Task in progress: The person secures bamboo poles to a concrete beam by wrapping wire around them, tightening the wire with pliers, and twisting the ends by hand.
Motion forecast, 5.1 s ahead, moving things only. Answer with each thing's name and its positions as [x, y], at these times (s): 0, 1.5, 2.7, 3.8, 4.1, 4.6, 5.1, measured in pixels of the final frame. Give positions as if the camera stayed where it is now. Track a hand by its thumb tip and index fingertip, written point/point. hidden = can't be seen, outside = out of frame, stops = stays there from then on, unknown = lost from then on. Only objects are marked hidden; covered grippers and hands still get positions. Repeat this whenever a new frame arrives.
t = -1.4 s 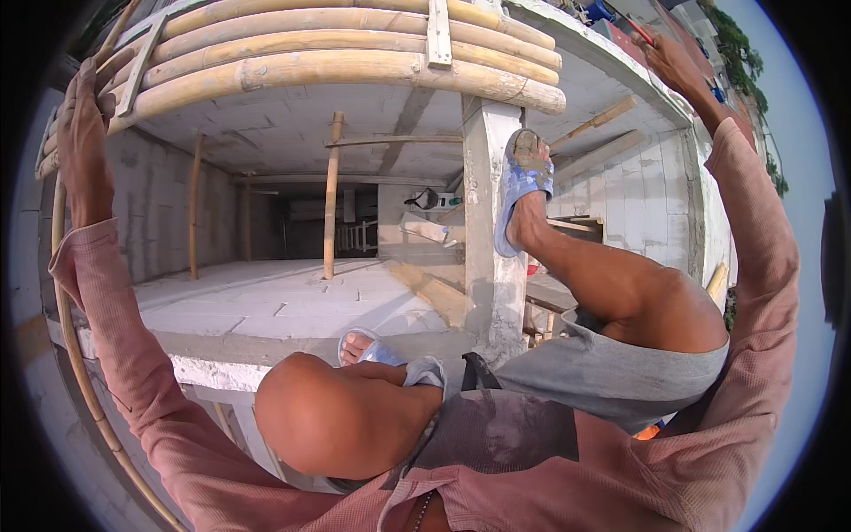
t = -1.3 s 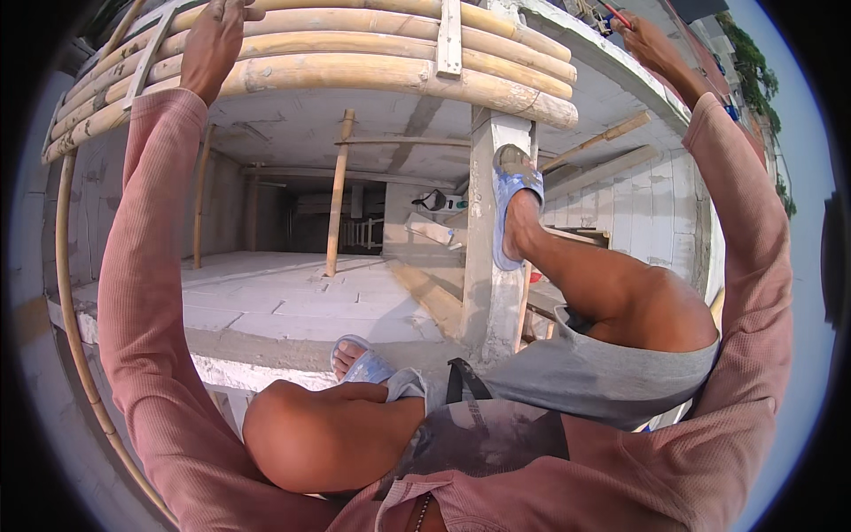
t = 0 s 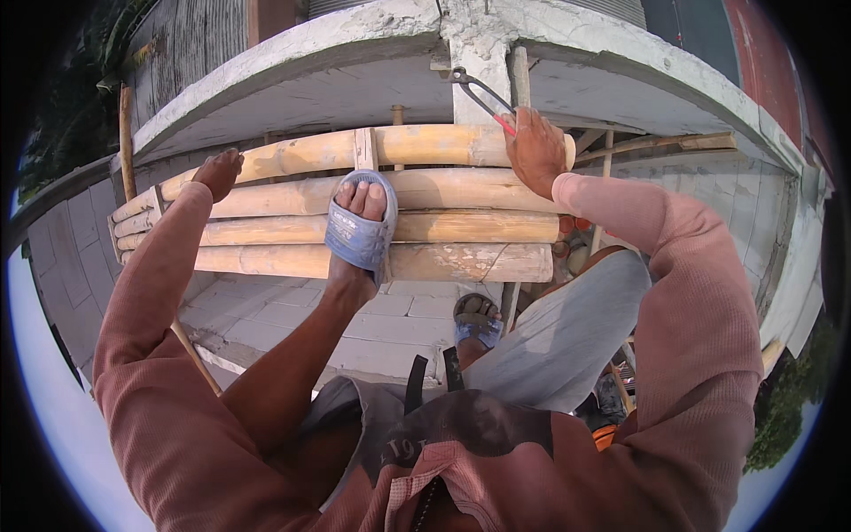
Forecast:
red-handled pliers: [492, 109] [490, 213] stops
thin tie wire: hidden hidden [596, 91] hidden hidden hidden [570, 178]
left hand: [240, 149]/[235, 156] [567, 68]/[572, 69] [518, 41]/[539, 41] [394, 93]/[380, 96] [437, 129]/[434, 135] [431, 137]/[434, 137] [439, 139]/[444, 141]
right hand: [512, 124]/[524, 121] [521, 214]/[562, 190] [639, 162]/[635, 165] [532, 161]/[535, 157] [526, 153]/[514, 149] [577, 185]/[577, 187] [596, 191]/[602, 191]

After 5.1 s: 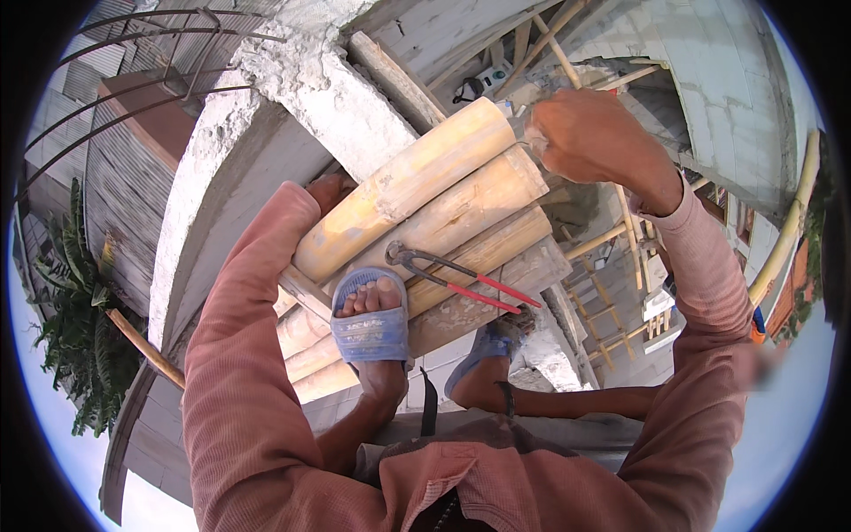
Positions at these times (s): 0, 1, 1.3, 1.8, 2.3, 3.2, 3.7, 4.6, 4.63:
thin tie wire: [512, 136] [444, 195] [405, 193] [398, 195] [403, 190] [413, 191] [425, 186] [395, 175] [392, 176]
left hand: [360, 187]/[368, 182] [333, 196]/[339, 191] [306, 194]/[311, 194] [340, 191]/[349, 179] [326, 161]/[329, 156] [288, 190]/[295, 196] [405, 197]/[415, 175] [398, 194]/[375, 157] [398, 195]/[375, 157]
right hand: [549, 149]/[556, 143] [471, 216]/[468, 212] [427, 221]/[429, 211] [424, 201]/[435, 197] [429, 208]/[438, 204] [458, 215]/[461, 205] [441, 227]/[443, 204] [429, 184]/[411, 178] [426, 181]/[409, 176]

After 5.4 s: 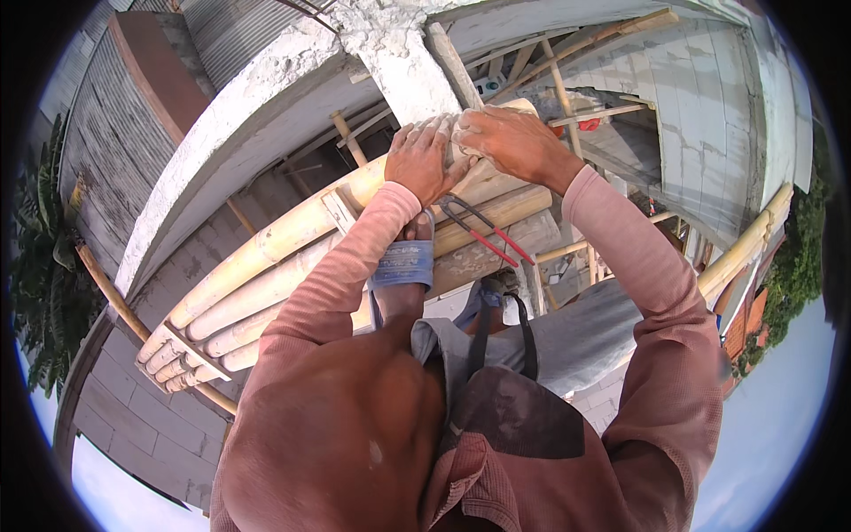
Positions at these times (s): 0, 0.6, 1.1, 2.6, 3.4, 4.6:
red-handled pliers: [483, 229] [483, 229] [473, 220] [525, 149] [523, 153] [520, 142]
right hand: [484, 146]/[472, 135] [471, 159]/[469, 147] [480, 240]/[488, 209] [528, 173]/[516, 155] [525, 178]/[544, 176] [548, 160]/[541, 128]

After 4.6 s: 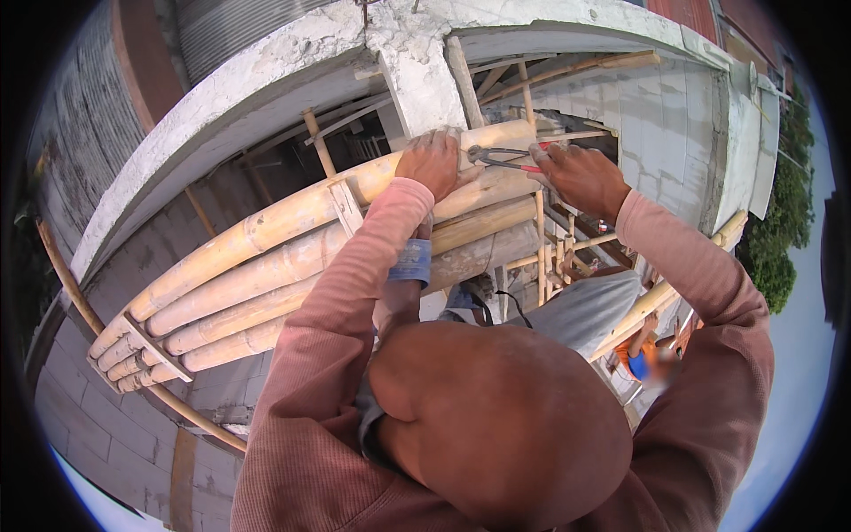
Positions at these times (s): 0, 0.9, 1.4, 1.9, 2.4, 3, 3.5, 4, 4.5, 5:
red-handled pliers: [524, 158] [527, 160] [529, 179] [521, 178] [551, 103] [517, 7] stops
left hand: [479, 170]/[452, 134] [481, 169]/[453, 131] [479, 170]/[455, 132] [479, 171]/[453, 137] [480, 171]/[454, 133] [467, 170]/[443, 128] [477, 161]/[470, 108] [487, 145]/[501, 105] [480, 133]/[492, 87] [472, 117]/[487, 71]
right hand: [544, 177]/[541, 149] [547, 174]/[550, 151] [525, 189]/[535, 189] [526, 189]/[537, 191] [571, 118]/[561, 101] [533, 40]/[531, 23] [509, 326]/[507, 324] [438, 357]/[438, 354] [415, 383]/[412, 381] [461, 394]/[475, 405]

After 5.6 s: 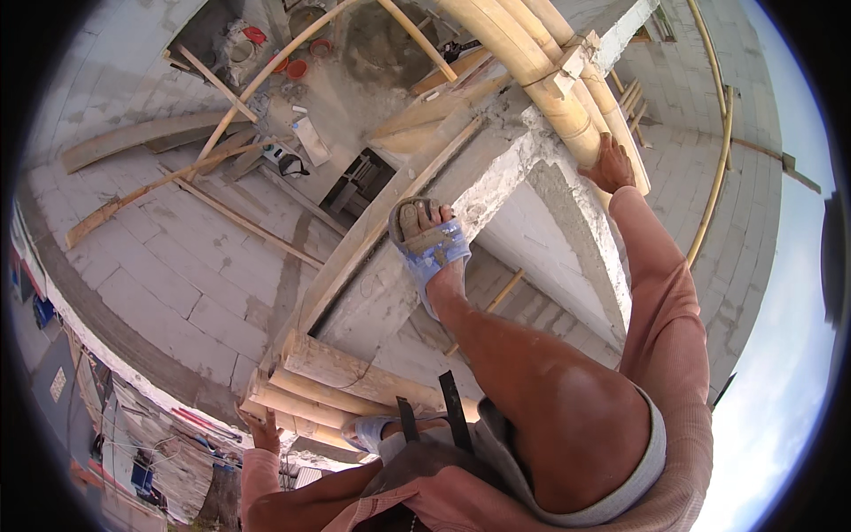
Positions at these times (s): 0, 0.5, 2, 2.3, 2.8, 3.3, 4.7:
left hand: [268, 410]/[238, 402] [268, 407]/[236, 399] [367, 262]/[355, 256] [360, 269]/[348, 260] [364, 269]/[350, 257] [365, 269]/[352, 253] [349, 261]/[332, 259]
right hand: [579, 172]/[600, 136] [531, 235]/[559, 194] [547, 76]/[588, 88] [543, 71]/[586, 83] [547, 74]/[588, 86] [548, 70]/[590, 83] [551, 51]/[546, 52]

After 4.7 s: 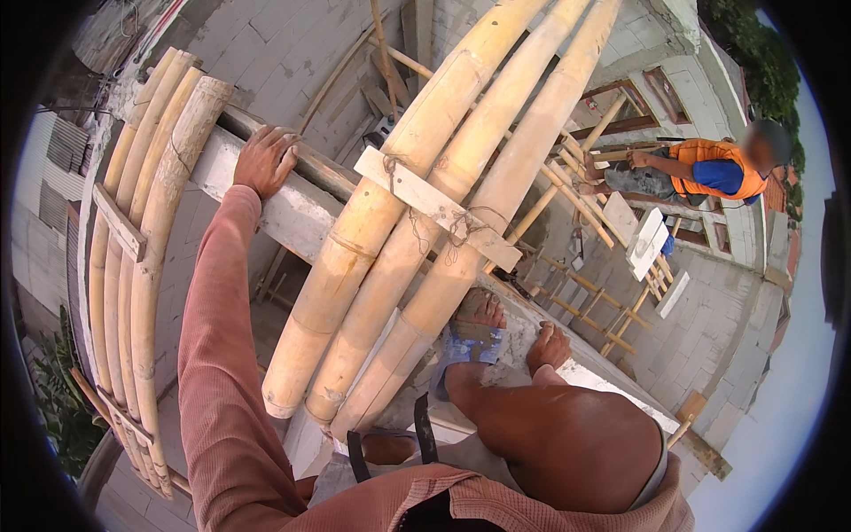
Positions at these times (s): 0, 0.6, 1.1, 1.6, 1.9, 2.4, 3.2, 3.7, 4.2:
three-pole bamboo panel: [459, 166] [464, 170] [401, 155] [184, 82] [210, 72] [128, 120] [241, 3] [276, 24] [184, 84]
left hand: [295, 147]/[297, 134] [247, 368]/[282, 359] [210, 372]/[250, 345] [61, 252]/[81, 241] [66, 218]/[70, 213] [107, 203]/[97, 202] [102, 235]/[111, 232] [109, 286]/[129, 285] [116, 393]/[133, 383]
right hand: [549, 326]/[544, 325] [558, 309]/[559, 307] [565, 297]/[569, 294] [558, 296]/[566, 293] [543, 296]/[553, 293] [543, 285]/[556, 282] outside/[439, 7] outside outside

